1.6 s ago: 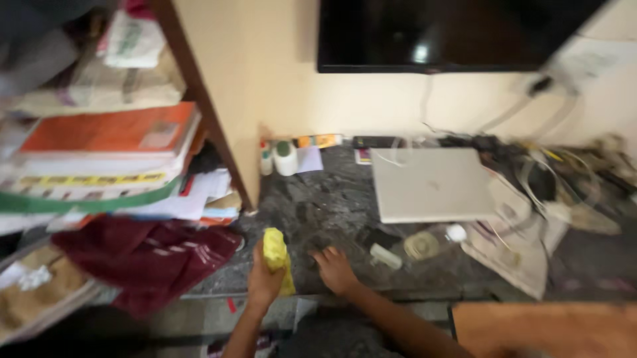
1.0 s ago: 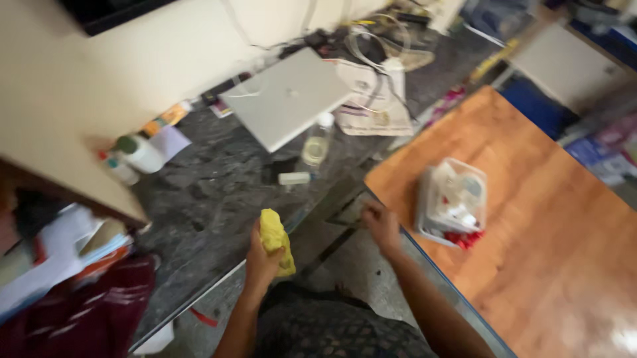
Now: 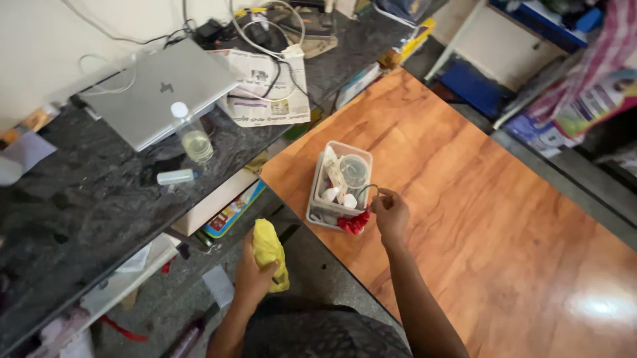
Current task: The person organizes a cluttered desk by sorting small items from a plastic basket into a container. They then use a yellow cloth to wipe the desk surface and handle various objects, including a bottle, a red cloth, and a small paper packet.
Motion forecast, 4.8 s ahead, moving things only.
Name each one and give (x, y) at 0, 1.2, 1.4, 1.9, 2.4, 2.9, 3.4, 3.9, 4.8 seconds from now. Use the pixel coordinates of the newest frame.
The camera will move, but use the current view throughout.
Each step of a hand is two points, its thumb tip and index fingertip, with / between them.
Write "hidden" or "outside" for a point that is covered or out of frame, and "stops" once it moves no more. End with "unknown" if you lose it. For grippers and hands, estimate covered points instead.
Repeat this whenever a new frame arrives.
yellow plastic bag: (269, 253) (267, 268) (264, 270) (247, 257) (218, 218) (206, 197) (217, 200) (270, 216) (251, 231)
red bangle: hidden hidden hidden hidden hidden hidden (258, 153) (377, 193) hidden
left hand: (277, 262)/(254, 229) (277, 275)/(248, 250) (275, 278)/(246, 252) (257, 265)/(229, 242) (225, 224)/(202, 202) (211, 202)/(194, 183) (223, 206)/(211, 188) (277, 222)/(261, 195) (257, 243)/(230, 212)
right hand: (377, 196)/(380, 190) (317, 231)/(315, 225) (294, 255)/(290, 246) (263, 221)/(262, 210) (247, 165)/(245, 155) (251, 159)/(250, 154) (274, 153)/(269, 152) (386, 187)/(385, 189) (275, 224)/(272, 201)

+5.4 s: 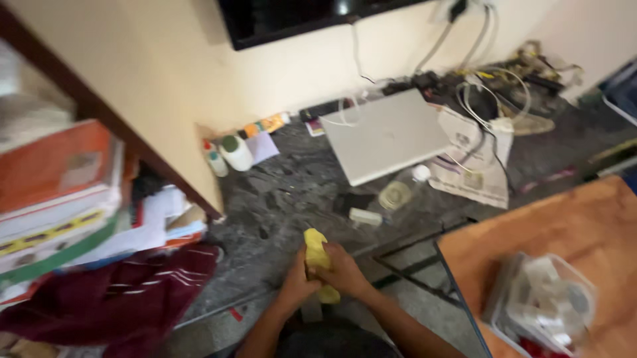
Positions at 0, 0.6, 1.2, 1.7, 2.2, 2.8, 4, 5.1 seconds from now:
yellow plastic bag: (317, 257) (224, 251) (258, 236) (288, 221) (252, 245) (198, 336) outside (279, 187)
white bottle with green cap: (237, 153) (230, 151) (280, 145) (379, 135) (319, 152) (239, 199) hidden hidden
left hand: (321, 280)/(307, 242) (236, 257)/(208, 242) (267, 242)/(238, 232) (296, 230)/(271, 211) (262, 254)/(231, 240) (215, 332)/(177, 341) outside (243, 275)/(218, 269)
right hand: (315, 271)/(324, 244) (228, 176)/(224, 138) (282, 147)/(279, 123) (379, 138)/(384, 102) (339, 123)/(327, 135) (240, 189)/(234, 166) outside (255, 187)/(251, 167)

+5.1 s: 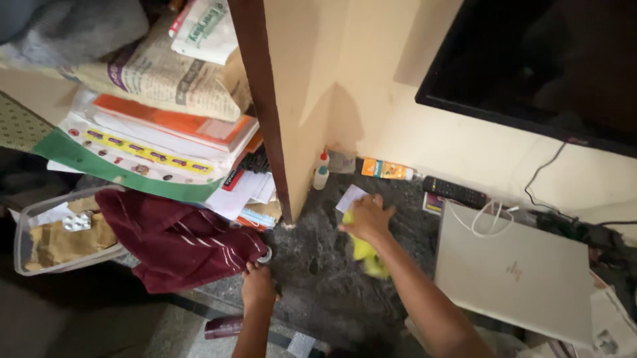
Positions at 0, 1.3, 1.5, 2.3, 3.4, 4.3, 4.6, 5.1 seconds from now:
small bottle with red cap: (323, 161) (393, 189) (393, 193) (387, 196) stops
small bottle with blue cap: (320, 177) (404, 189) (405, 195) (409, 203) stops
paper packet with blue writing: (342, 162) (342, 162) (342, 162) (342, 162) (350, 165) (353, 234) (298, 281) (259, 313)
left hand: (275, 291)/(260, 269) (274, 287)/(267, 271) (274, 292)/(266, 271) (273, 293)/(263, 272) (269, 285)/(266, 272) (274, 308)/(275, 300) (222, 329)/(231, 316) outside
right hand: (343, 229)/(353, 208) (391, 195)/(397, 185) (390, 201)/(397, 187) (346, 181)/(353, 171) (358, 158)/(356, 158) (386, 240)/(387, 240) (324, 289)/(321, 287) (276, 317)/(277, 314)

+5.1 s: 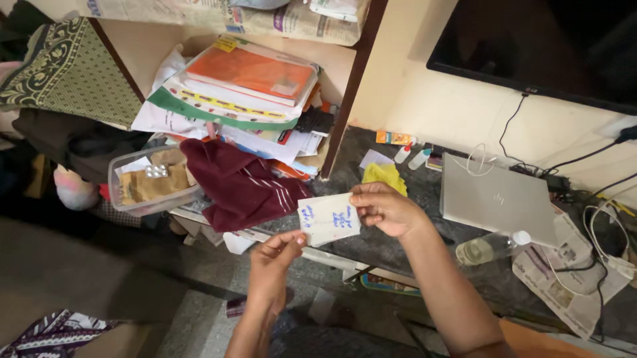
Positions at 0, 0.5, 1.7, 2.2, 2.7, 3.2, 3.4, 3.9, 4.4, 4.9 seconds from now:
paper packet with blue writing: (328, 218) (325, 223) (340, 246) (342, 256) (343, 258) (338, 258) (336, 259) (335, 256) (330, 249) (323, 243)
left hand: (301, 240)/(305, 234) (302, 245)/(306, 241) (302, 259)/(306, 259) (298, 261)/(300, 262) (299, 263)/(300, 266) (295, 266)/(295, 269) (293, 267)/(293, 271) (294, 267)/(293, 271) (293, 262)/(292, 267) (291, 253)/(288, 256)
right hand: (355, 199)/(352, 201) (346, 202)/(348, 196) (361, 207)/(360, 211) (361, 210)/(361, 213) (362, 213)/(362, 215) (360, 215)/(359, 218) (359, 215)/(356, 219) (354, 213)/(352, 216) (345, 211)/(344, 213) (317, 211)/(318, 209)

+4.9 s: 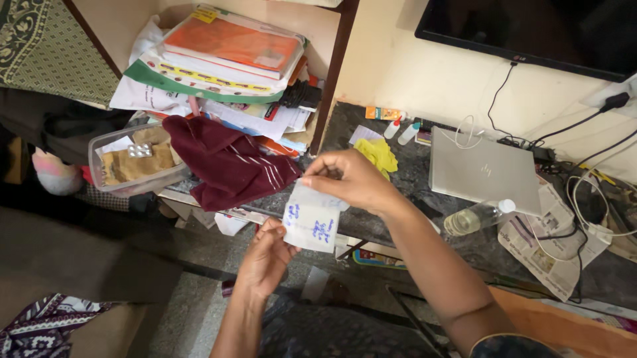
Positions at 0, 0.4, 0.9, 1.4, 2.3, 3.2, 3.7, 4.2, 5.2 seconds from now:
yellow plastic bag: (376, 156) (376, 156) (376, 156) (376, 156) (376, 156) (374, 170) (386, 198) (406, 181) (414, 176)
paper packet with blue writing: (314, 216) (323, 219) (320, 188) (350, 181) (359, 175) (375, 157) (405, 139) (388, 142) (396, 139)
left hand: (282, 227)/(279, 230) (294, 226)/(292, 228) (321, 220)/(319, 212) (356, 211)/(358, 195) (338, 180)/(338, 181) (352, 166)/(355, 168) (379, 141)/(383, 142) (377, 133)/(379, 136) (387, 144)/(385, 140)
right hand: (306, 183)/(307, 182) (307, 191)/(306, 186) (337, 202)/(328, 199) (368, 198)/(361, 195) (377, 177)/(373, 180) (366, 190)/(362, 182) (377, 179)/(376, 169) (395, 166)/(389, 156) (402, 152)/(400, 156)

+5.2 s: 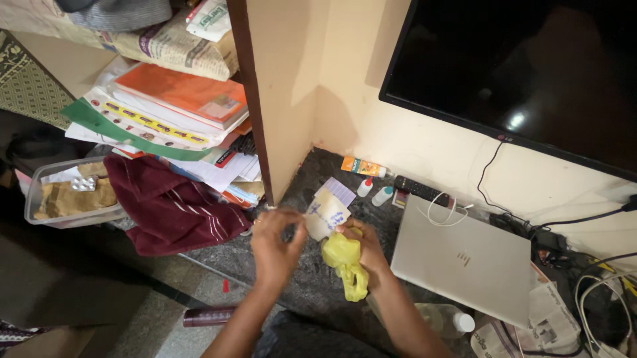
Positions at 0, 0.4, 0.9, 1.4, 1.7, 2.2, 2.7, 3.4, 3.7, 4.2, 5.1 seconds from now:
yellow plastic bag: (344, 260) (342, 260) (340, 266) (338, 272) (340, 271) (336, 269) (354, 245) (330, 255) (333, 261) (316, 256) (338, 149)
paper packet with blue writing: (325, 215) (326, 214) (328, 228) (317, 236) (320, 240) (323, 248) (320, 247) (326, 262) hidden hidden hidden
left hand: (302, 224)/(298, 219) (320, 240)/(320, 232) (312, 234)/(306, 222) (307, 238)/(308, 238) (309, 239)/(311, 237) (311, 242)/(313, 243) (309, 245)/(310, 243) (316, 254)/(309, 232) (309, 249)/(316, 237) (306, 255)/(296, 243) (260, 250)/(246, 211)
right hand: (339, 227)/(337, 231) (334, 229)/(330, 230) (332, 236)/(330, 238) (328, 244)/(327, 243) (330, 243)/(331, 236) (337, 245)/(333, 242) (371, 216)/(366, 215) (348, 234)/(316, 238) (325, 256)/(322, 235) (317, 260)/(321, 248) (339, 146)/(339, 143)

